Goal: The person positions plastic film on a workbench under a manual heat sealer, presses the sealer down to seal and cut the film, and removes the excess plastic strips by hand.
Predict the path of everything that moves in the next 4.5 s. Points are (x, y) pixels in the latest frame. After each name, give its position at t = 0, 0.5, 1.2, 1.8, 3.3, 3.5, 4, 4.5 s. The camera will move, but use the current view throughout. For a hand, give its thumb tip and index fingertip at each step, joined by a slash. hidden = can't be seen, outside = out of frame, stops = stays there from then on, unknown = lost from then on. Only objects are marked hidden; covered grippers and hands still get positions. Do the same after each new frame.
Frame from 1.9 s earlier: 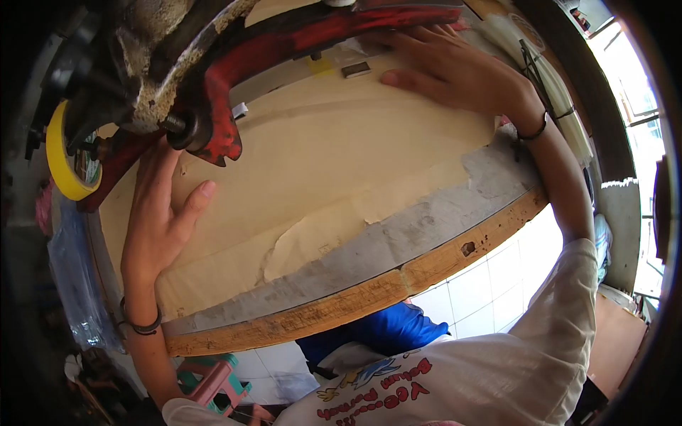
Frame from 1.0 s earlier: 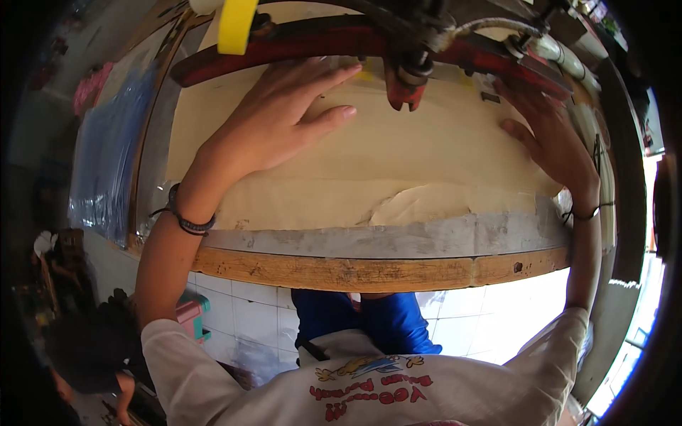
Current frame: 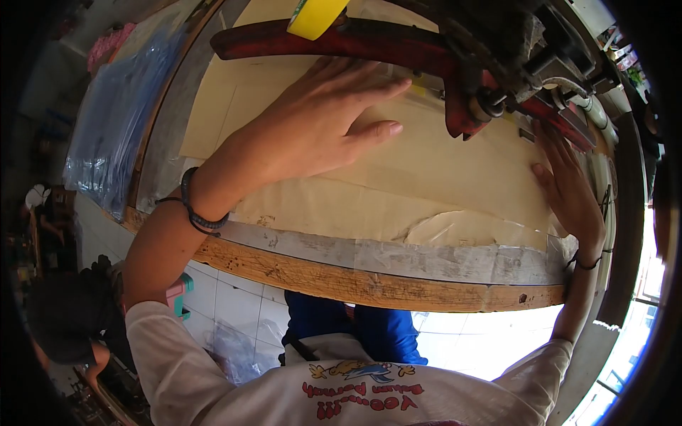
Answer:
narrow clear plastic strip: hidden hidden hidden hidden (423, 262) (403, 234) (457, 285) (401, 224)
clear plastic film sheet: (432, 144) (434, 143) (452, 141) (423, 128) (418, 140) stops
left hand: (390, 129)/(410, 79) (391, 128)/(411, 78) (382, 126)/(406, 81) (387, 126)/(406, 78) (391, 131)/(396, 70) (390, 127)/(405, 77) (389, 127)/(402, 76) (387, 122)/(394, 69)

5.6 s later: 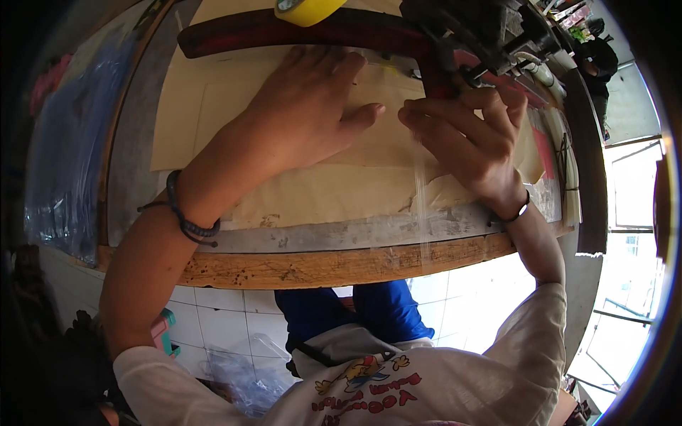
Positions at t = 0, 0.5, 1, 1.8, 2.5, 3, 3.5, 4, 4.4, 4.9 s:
narrow clear plastic strip: (420, 181) (423, 170) (419, 173) (418, 170) (421, 170) (423, 169) (413, 156) (417, 138) (421, 132) (423, 130)
right hand: (427, 133)/(412, 117) (422, 124)/(418, 113) (416, 125)/(409, 107) (419, 126)/(404, 108) (418, 124)/(403, 108) (416, 124)/(403, 112) (420, 152)/(407, 135) (427, 158)/(422, 135) (432, 156)/(425, 131) (432, 150)/(429, 131)

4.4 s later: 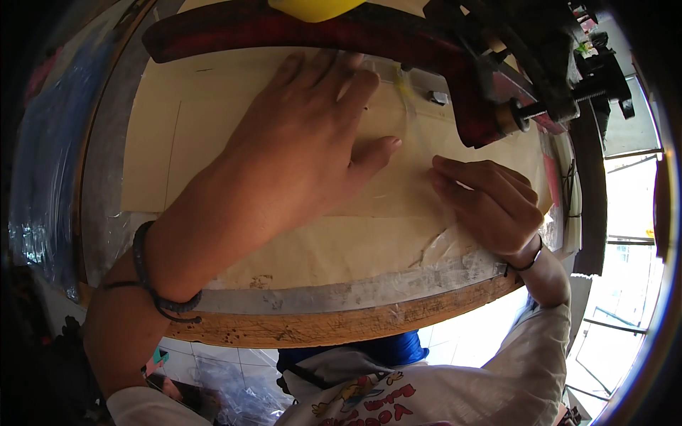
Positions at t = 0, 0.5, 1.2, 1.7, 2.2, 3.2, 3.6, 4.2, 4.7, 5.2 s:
narrow clear plastic strip: (437, 173) (438, 170) (441, 171) (441, 172) (441, 171) hidden hidden (491, 163) (492, 162) (478, 157)
left hand: (377, 137)/(367, 75) (379, 139)/(364, 79) (379, 139)/(362, 86) (378, 139)/(362, 81) (378, 139)/(360, 87) (373, 140)/(378, 72) (366, 143)/(378, 74) (368, 138)/(379, 70) (382, 155)/(403, 101) (395, 133)/(398, 77)
right hand: (446, 200)/(443, 173) (446, 193)/(447, 173) (444, 187)/(448, 173) (442, 182)/(447, 170) (442, 184)/(448, 170) (513, 211)/(510, 193) (520, 187)/(514, 173) (508, 167)/(505, 155) (513, 163)/(509, 147) (506, 158)/(507, 146)

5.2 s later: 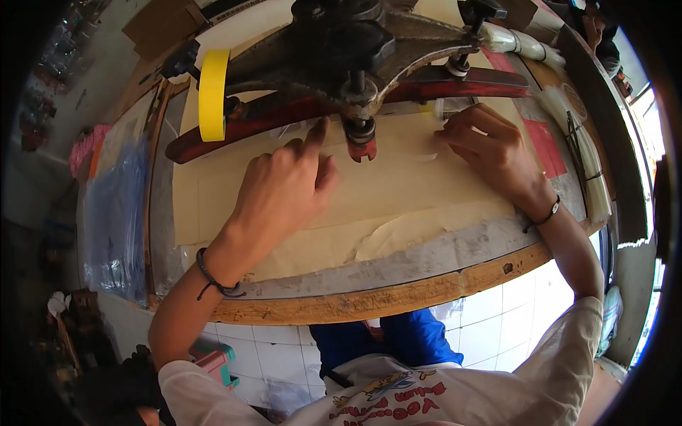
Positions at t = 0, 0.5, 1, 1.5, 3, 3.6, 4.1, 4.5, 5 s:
narrow clear plastic strip: (418, 155) (415, 152) (417, 149) (423, 145) stops

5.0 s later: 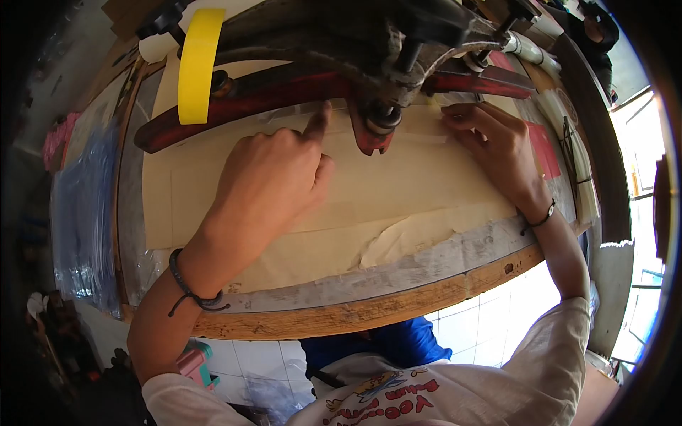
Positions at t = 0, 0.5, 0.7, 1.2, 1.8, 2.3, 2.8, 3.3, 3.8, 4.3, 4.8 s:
narrow clear plastic strip: (426, 137) (425, 119) hidden hidden hidden hidden hidden hidden hidden hidden hidden
left hand: (313, 152)/(318, 110) (312, 161)/(330, 119) (307, 223)/(325, 177) (304, 312)/(296, 305) (281, 306)/(291, 293) stops
right hand: (457, 130)/(456, 122) (463, 150)/(456, 138) (489, 217)/(482, 193) (508, 252)/(524, 226) (505, 251)/(521, 230) (509, 253)/(521, 233) (509, 254)/(521, 233) (507, 253)/(520, 233) (504, 250)/(519, 229) stops

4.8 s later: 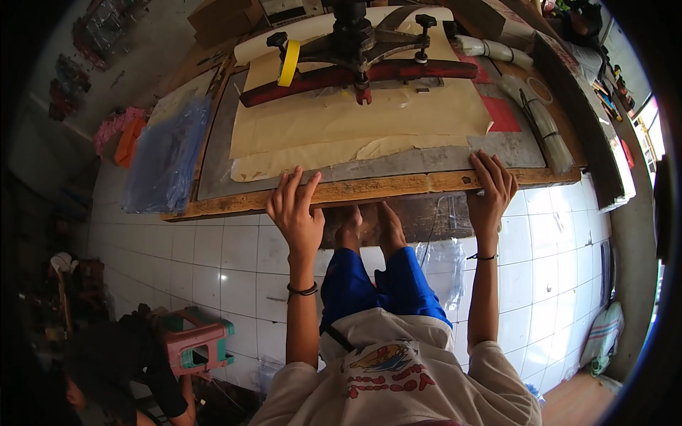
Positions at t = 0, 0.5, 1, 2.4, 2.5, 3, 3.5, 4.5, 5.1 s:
right hand: (473, 183)/(473, 155) (473, 184)/(473, 155) (477, 185)/(473, 156) (474, 184)/(474, 158) (474, 183)/(473, 159) (470, 177)/(472, 167) (472, 188)/(473, 167) (412, 110)/(410, 76) (406, 106)/(405, 73)

